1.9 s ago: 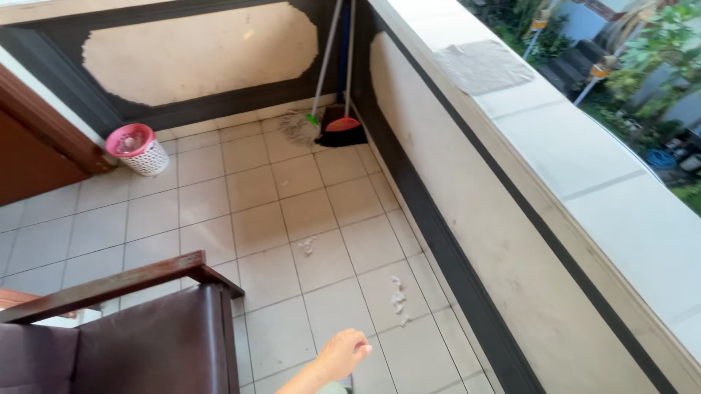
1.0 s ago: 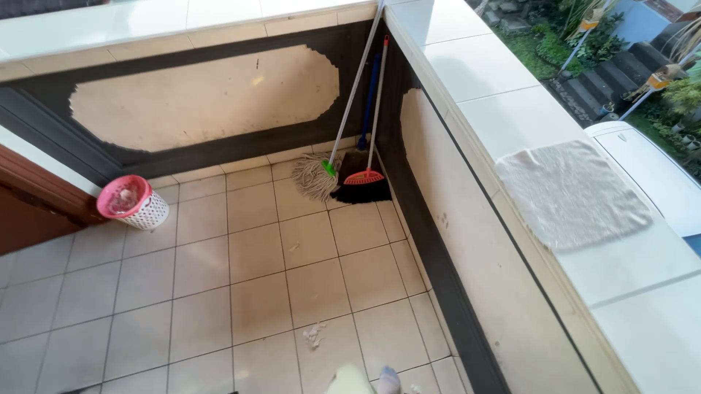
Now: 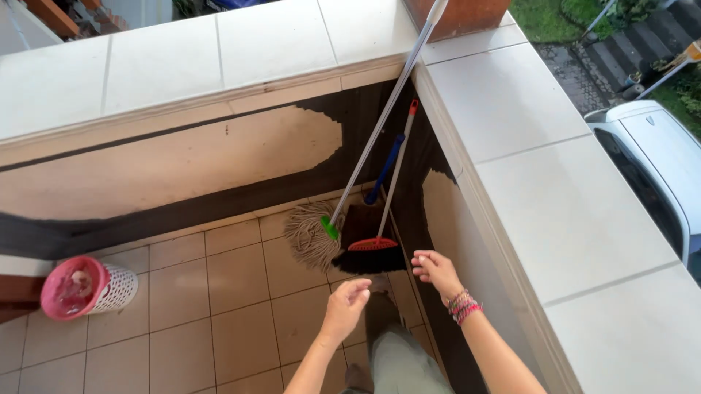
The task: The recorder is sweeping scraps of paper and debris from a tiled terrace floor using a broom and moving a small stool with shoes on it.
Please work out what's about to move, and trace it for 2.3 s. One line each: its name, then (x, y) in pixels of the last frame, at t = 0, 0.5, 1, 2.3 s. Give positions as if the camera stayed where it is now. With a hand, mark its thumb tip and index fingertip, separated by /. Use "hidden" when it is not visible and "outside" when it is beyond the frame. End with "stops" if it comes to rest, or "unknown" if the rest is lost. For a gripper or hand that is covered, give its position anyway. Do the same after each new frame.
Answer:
red broom with black bristles and white handle: (394, 181) (422, 205) (415, 203) outside
left hand: (363, 295)/(365, 284) (333, 320)/(331, 312) (338, 299)/(334, 292) outside
right hand: (421, 259)/(414, 255) (437, 185)/(441, 189) (440, 175)/(444, 183) outside

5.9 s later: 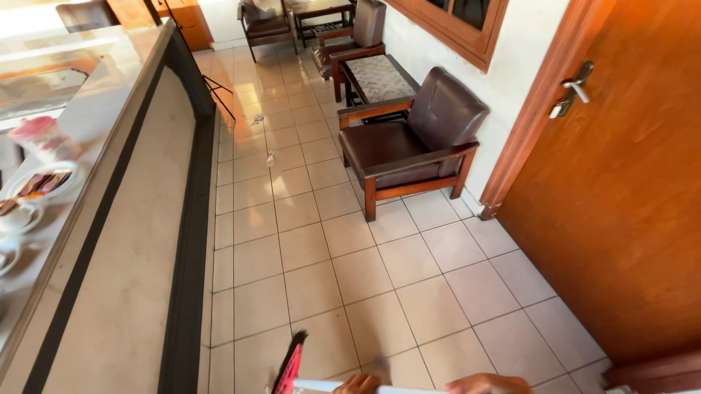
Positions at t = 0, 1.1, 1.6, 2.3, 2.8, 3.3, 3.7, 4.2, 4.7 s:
red broom with black bristles and white handle: (340, 386) (343, 321) (338, 228) (326, 168) (336, 158) (348, 146) (345, 228) (360, 212) (358, 228)
left hand: (387, 388)/(384, 385) (341, 333)/(350, 323) (346, 248)/(353, 242) (330, 193)/(334, 189) (342, 180)/(349, 173) (355, 170)/(359, 164) (349, 259)/(352, 249) (372, 242)/(377, 232) (376, 253)/(376, 246)
right hand: (478, 377)/(481, 377) (403, 323)/(404, 324) (379, 241)/(382, 237) (349, 156)/(351, 154) (354, 146)/(352, 142) (352, 142)/(351, 136) (346, 225)/(346, 222) (371, 200)/(368, 195) (360, 224)/(358, 220)

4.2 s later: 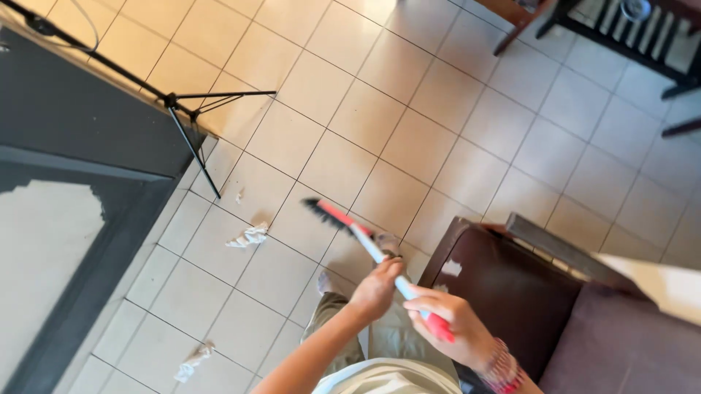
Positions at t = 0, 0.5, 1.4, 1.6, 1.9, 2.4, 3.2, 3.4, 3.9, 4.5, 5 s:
red broom with black bristles and white handle: (381, 260) (372, 251) (271, 193) (285, 222) (301, 269) (218, 323) outside outside outside outside (259, 383)
crumpled white tissue: (250, 235) (250, 235) (250, 235) (250, 235) (309, 315) outside stops
twisted white tissue: (195, 360) (195, 360) (195, 360) (195, 360) (195, 360) (195, 360) (195, 360) (195, 360) (195, 360) outside outside
left hand: (389, 287)/(400, 269) (390, 273)/(393, 259) (309, 178)/(303, 177) (313, 201)/(310, 202) (316, 234)/(313, 235) (227, 272)/(221, 275) (197, 392)/(192, 387) outside outside outside (227, 362)/(223, 376)
right hand: (409, 317)/(406, 306) (376, 303)/(375, 293) (290, 222)/(283, 216) (296, 231)/(291, 227) (297, 251)/(290, 251) (221, 357)/(216, 354) outside outside outside outside outside

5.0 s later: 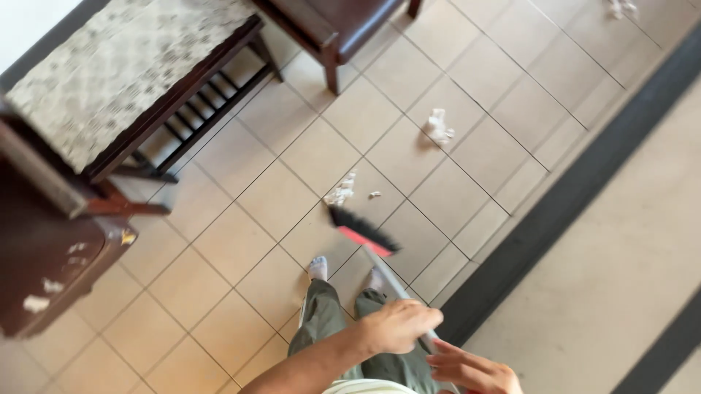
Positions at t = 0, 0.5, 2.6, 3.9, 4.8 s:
red broom with black bristles and white handle: (399, 291) (268, 245) (213, 184) (151, 199) (193, 161)
left hand: (413, 329)/(425, 322) (298, 245)/(302, 233) (243, 181)/(247, 180) (180, 213)/(180, 202) (207, 185)/(210, 176)
right hand: (445, 371)/(445, 357) (318, 239)/(316, 236) unknown

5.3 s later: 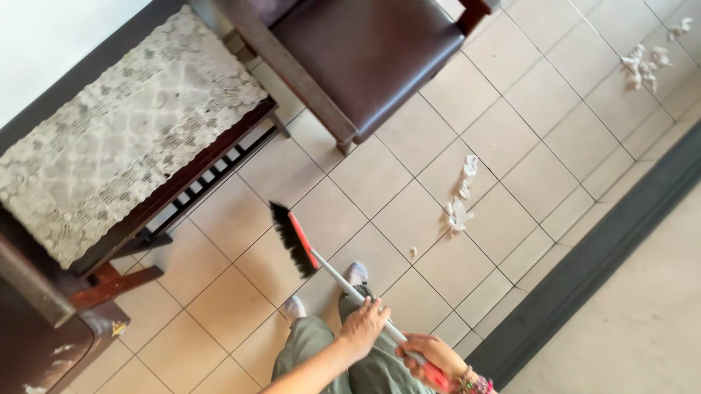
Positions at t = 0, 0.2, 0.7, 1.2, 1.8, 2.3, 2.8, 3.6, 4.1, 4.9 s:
red broom with black bristles and white handle: (357, 297) (409, 263) (471, 270) (475, 260) (437, 270) (412, 149) (447, 226) (473, 219) (500, 301) (496, 391)
crumpled white tissue: (457, 214) (457, 214) (457, 214) (503, 194) (477, 166) stops
left hand: (377, 321)/(386, 308) (410, 285)/(418, 283) (485, 325)/(495, 319) (467, 292)/(471, 291) (426, 286)/(437, 281) (411, 154)/(410, 154) (443, 259)/(453, 252) (459, 256)/(472, 253) (494, 321)/(500, 319) outside
right hand: (405, 344)/(399, 349) (429, 306)/(422, 301) (496, 379)/(492, 359) (477, 317)/(478, 302) (463, 361)/(458, 345) (409, 179)/(408, 178) (465, 283)/(460, 272) (478, 286)/(463, 285) (490, 332)/(491, 339) outside

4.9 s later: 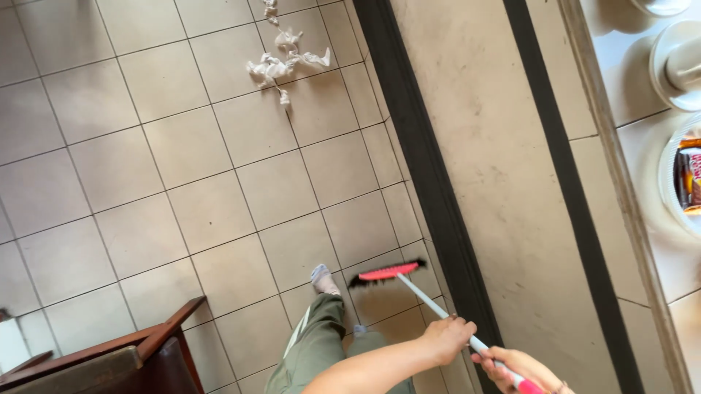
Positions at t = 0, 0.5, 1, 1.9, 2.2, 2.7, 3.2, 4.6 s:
red broom with black bristles and white handle: (442, 314) (386, 212) (455, 275) (374, 274) (300, 276) (281, 247) (187, 376) (153, 393)
left hand: (461, 338)/(464, 330) (394, 235)/(401, 228) (475, 300)/(481, 292) (398, 296)/(402, 289) (324, 278)/(321, 272) (302, 275)/(304, 262) (218, 369)/(214, 357) (198, 374)/(199, 365)
right hand: (481, 348)/(476, 357) (407, 246)/(409, 255) (506, 315)/(494, 318) (426, 312)/(413, 316) (330, 271)/(330, 276) (302, 289)/(305, 293) (212, 375)/(212, 382) outside

